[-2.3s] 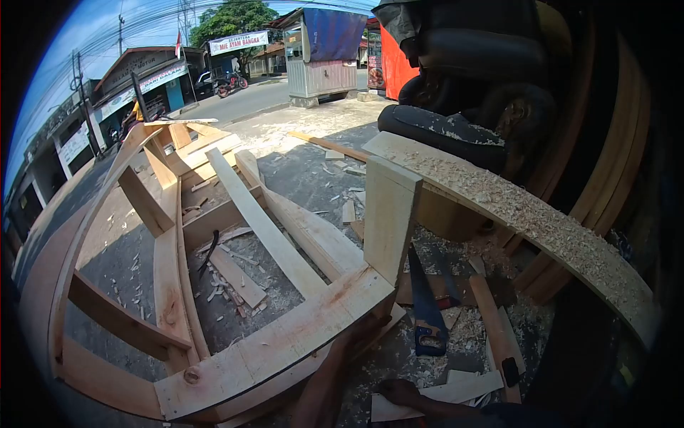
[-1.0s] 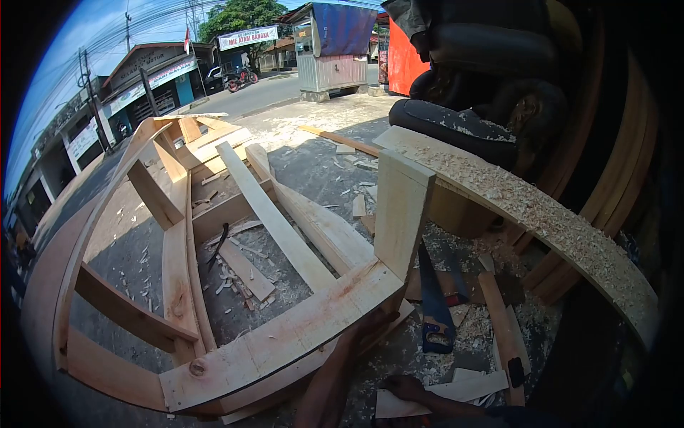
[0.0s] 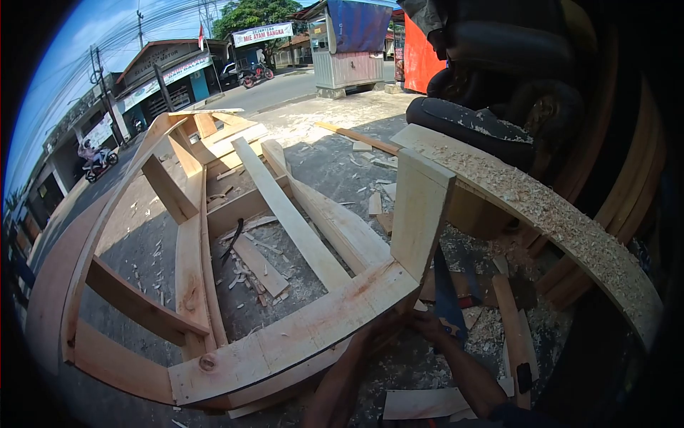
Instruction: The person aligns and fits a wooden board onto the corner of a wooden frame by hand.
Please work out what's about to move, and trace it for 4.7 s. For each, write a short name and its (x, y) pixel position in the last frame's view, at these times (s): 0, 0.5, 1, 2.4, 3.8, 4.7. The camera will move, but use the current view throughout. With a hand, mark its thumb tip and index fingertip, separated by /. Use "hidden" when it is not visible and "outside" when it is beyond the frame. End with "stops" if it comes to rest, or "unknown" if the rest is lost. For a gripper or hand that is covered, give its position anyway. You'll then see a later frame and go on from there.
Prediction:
tapered wooden board: (420, 212) (420, 212) (418, 211) (426, 212) (222, 371) (214, 361)
right hand: (407, 317)/(404, 310) (407, 316)/(406, 311) (403, 325)/(403, 312) (402, 272)/(411, 264) (314, 363)/(328, 335) (295, 408)/(280, 359)

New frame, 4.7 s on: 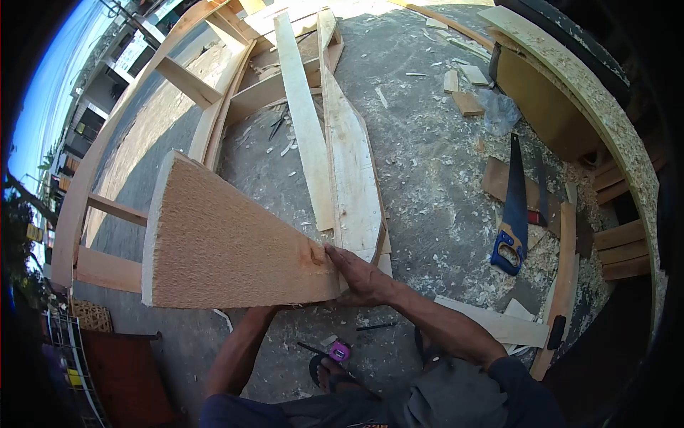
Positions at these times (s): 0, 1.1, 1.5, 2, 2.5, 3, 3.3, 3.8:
tapered wooden board: (235, 246) (242, 247) (248, 244) (244, 236) stops
right hand: (334, 301)/(327, 239) (331, 301)/(330, 240) (337, 298)/(330, 240) (351, 304)/(349, 249) (394, 339)/(395, 329) (391, 334)/(399, 329) (393, 333)/(396, 327) (392, 330)/(394, 325)

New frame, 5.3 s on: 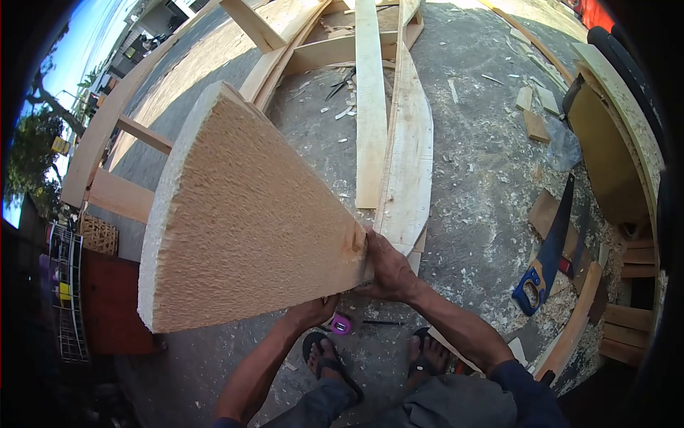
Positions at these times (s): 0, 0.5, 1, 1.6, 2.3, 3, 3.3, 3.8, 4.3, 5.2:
tapered wooden board: (251, 223) (256, 224) (261, 235) (261, 245) (254, 246) (256, 241) (260, 242) (263, 241) (262, 244) (268, 240)
left hand: (339, 290)/(339, 273) (363, 295)/(351, 267) (361, 278)/(344, 260) (362, 275)/(355, 268) (363, 278)/(350, 263) (363, 279)/(350, 261) (366, 280)/(353, 261) stops
right hand: (354, 285)/(369, 222) (353, 284)/(368, 224) (355, 279)/(372, 223) (387, 345)/(385, 333) (357, 282)/(374, 232) (359, 277)/(376, 231) (361, 278)/(384, 234) (360, 279)/(390, 238) stops

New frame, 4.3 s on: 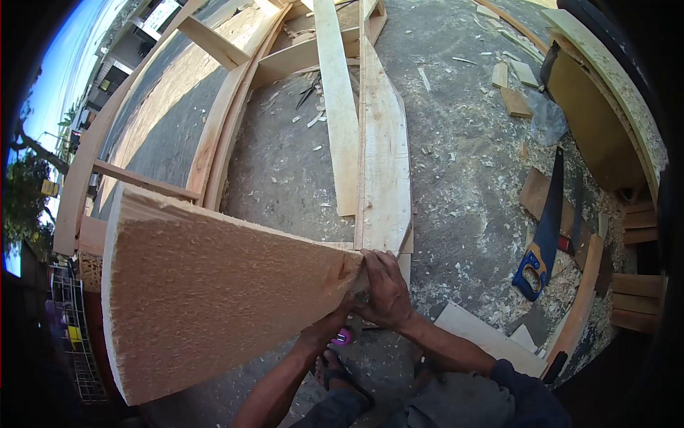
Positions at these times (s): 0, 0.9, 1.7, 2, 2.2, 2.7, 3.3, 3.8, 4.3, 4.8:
tapered wooden board: (227, 287) (233, 280) (228, 294) (227, 312) hidden hidden hidden hidden (241, 287) (316, 240)
right hand: (349, 299)/(369, 249) (349, 296)/(374, 250) (351, 299)/(373, 252) (389, 347)/(389, 319) (399, 361)/(394, 341) (399, 359)/(393, 345) stops

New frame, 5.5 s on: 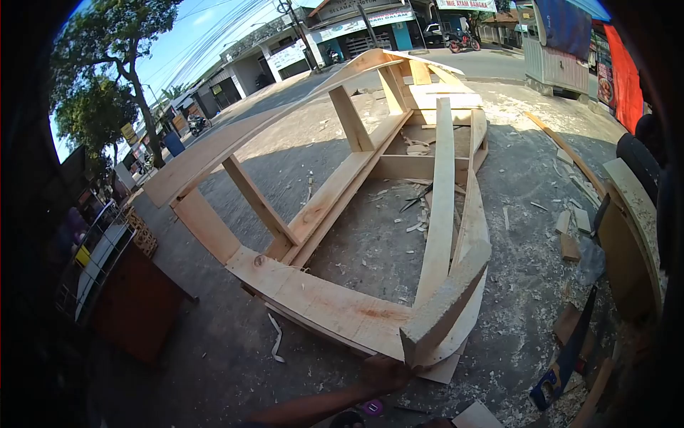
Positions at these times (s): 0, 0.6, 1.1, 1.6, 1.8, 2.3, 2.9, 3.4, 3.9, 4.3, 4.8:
tapered wooden board: (444, 312) (439, 310) (446, 310) (444, 310) (445, 309) (446, 306) (445, 304) (446, 303) (442, 302) (435, 301) (481, 286)
left hand: (420, 364)/(404, 370) (421, 364)/(407, 366) (413, 367)/(407, 360) (416, 365)/(409, 360) (418, 364)/(403, 367) (418, 366)/(407, 359) (419, 366)/(410, 357) (420, 366)/(407, 360) (421, 365)/(405, 360) (419, 367)/(406, 363) (417, 370)/(399, 359)
right hand: outside/(417, 427) outside/(418, 426) outside/(418, 426) outside/(418, 426) outside/(418, 425) outside/(419, 423) (420, 423)/(420, 416) (420, 422)/(421, 416) (420, 419)/(422, 413) (413, 370)/(470, 309) (428, 367)/(435, 306)

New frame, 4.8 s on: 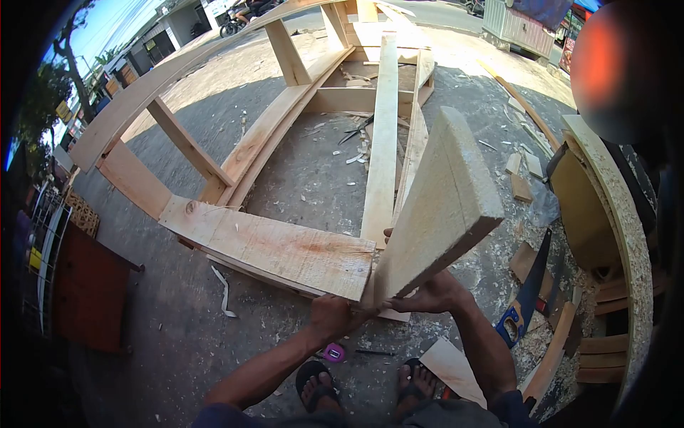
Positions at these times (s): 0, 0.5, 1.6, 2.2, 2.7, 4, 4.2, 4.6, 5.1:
tapered wooden board: (436, 214) (418, 210) (390, 211) (396, 215) (395, 211) (396, 212) (389, 209) stops
left hand: (374, 310)/(352, 299) (374, 309)/(355, 294) (365, 305)/(343, 308) (366, 297)/(364, 274) (366, 297)/(360, 274) (368, 300)/(359, 274) (366, 297)/(366, 272) stops
right hand: (387, 307)/(387, 236) (392, 305)/(384, 213) unknown

